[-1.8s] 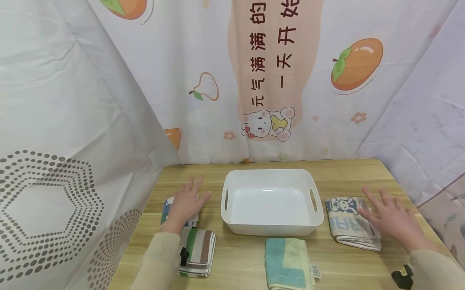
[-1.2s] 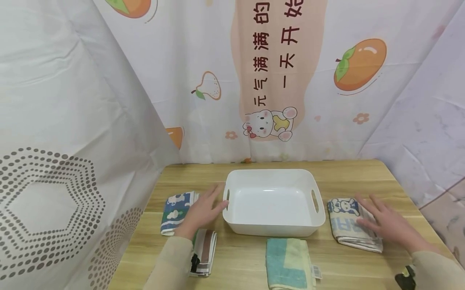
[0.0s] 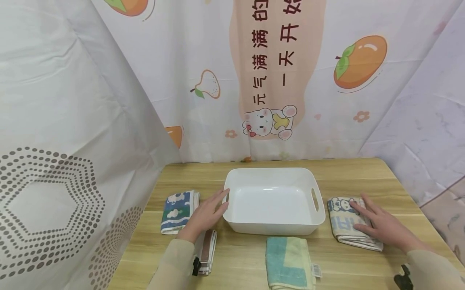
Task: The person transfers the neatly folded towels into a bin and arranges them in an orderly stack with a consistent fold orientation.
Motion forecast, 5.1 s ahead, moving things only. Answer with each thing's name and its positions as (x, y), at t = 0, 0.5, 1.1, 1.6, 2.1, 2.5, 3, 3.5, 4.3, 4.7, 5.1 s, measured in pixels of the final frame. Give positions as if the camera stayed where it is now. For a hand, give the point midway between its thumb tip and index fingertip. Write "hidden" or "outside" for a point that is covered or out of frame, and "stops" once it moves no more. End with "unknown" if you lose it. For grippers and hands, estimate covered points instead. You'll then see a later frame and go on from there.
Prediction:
cream towel with blue bear and letters: (354, 222) (354, 222) (354, 222) (353, 223) (353, 223) (353, 222) (351, 212) (352, 198) (342, 181) (336, 175) (326, 172)
right hand: (354, 215) (352, 217) (351, 218) (352, 219) (354, 220) (354, 221) (360, 211) (363, 199) (353, 184) (347, 178) (337, 175)

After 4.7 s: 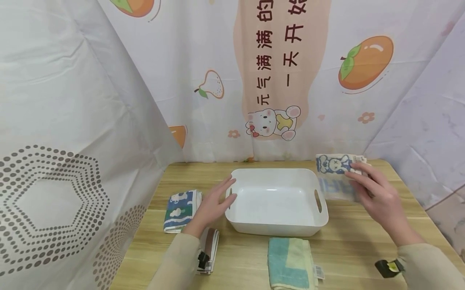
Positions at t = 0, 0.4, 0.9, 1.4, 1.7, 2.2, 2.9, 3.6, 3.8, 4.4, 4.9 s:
cream towel with blue bear and letters: (340, 176) (330, 174) (312, 173) (301, 175) (296, 176) (289, 178) (283, 180) (281, 180) stops
left hand: (234, 188) (244, 184) (257, 178) (268, 176) (273, 176) (275, 176) (271, 173) (270, 173) (271, 174) (269, 173) (265, 171)
right hand: (351, 180) (341, 177) (321, 177) (311, 179) (305, 179) (300, 180) (294, 182) (296, 179) (296, 177) (296, 173) (299, 170)

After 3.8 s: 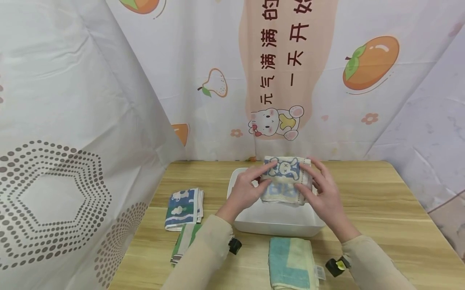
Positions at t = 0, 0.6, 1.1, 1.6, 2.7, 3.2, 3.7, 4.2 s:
right hand: (299, 177) (299, 173) (302, 171) (301, 175) (299, 177) (297, 179) (293, 176) (290, 173)

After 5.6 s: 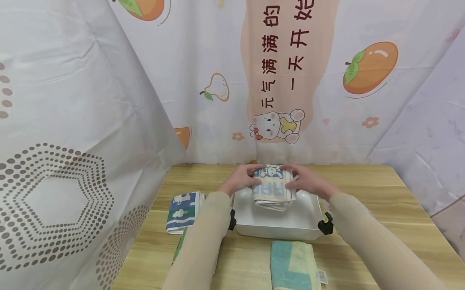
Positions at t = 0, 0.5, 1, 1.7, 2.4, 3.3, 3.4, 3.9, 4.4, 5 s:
cream towel with blue bear and letters: (273, 187) (274, 192) (273, 201) (275, 205) (273, 207) stops
left hand: (264, 175) (264, 182) (263, 189) (266, 191) (264, 198) (261, 203) (261, 203) (259, 196) (256, 191) (244, 182)
right hand: (282, 178) (281, 184) (279, 191) (282, 197) (282, 202) (285, 206) (285, 206) stops

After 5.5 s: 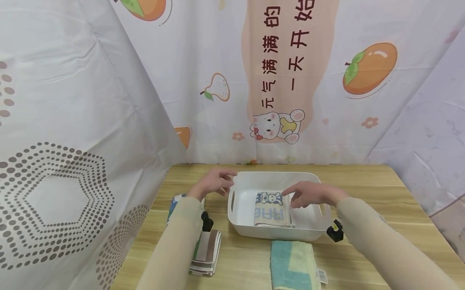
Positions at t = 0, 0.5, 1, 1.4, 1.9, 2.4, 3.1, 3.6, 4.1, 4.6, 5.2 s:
right hand: (286, 204) (288, 206) (292, 208) (298, 211) (310, 222) (315, 231) (329, 246) (327, 257) (322, 258) (311, 264) (307, 266)

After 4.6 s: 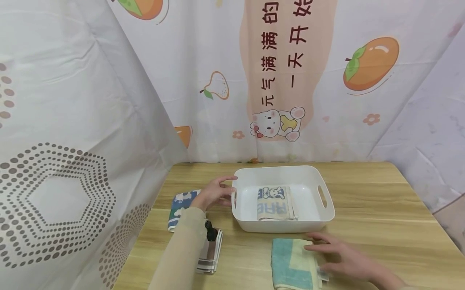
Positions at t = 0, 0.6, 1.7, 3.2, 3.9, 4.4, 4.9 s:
teal and pale yellow towel: (295, 264) (295, 264) (295, 263) (293, 262) (291, 255) (289, 245) (290, 237)
right hand: (312, 262) (308, 264) (301, 266) (300, 260) (298, 252) (299, 246) (300, 241)

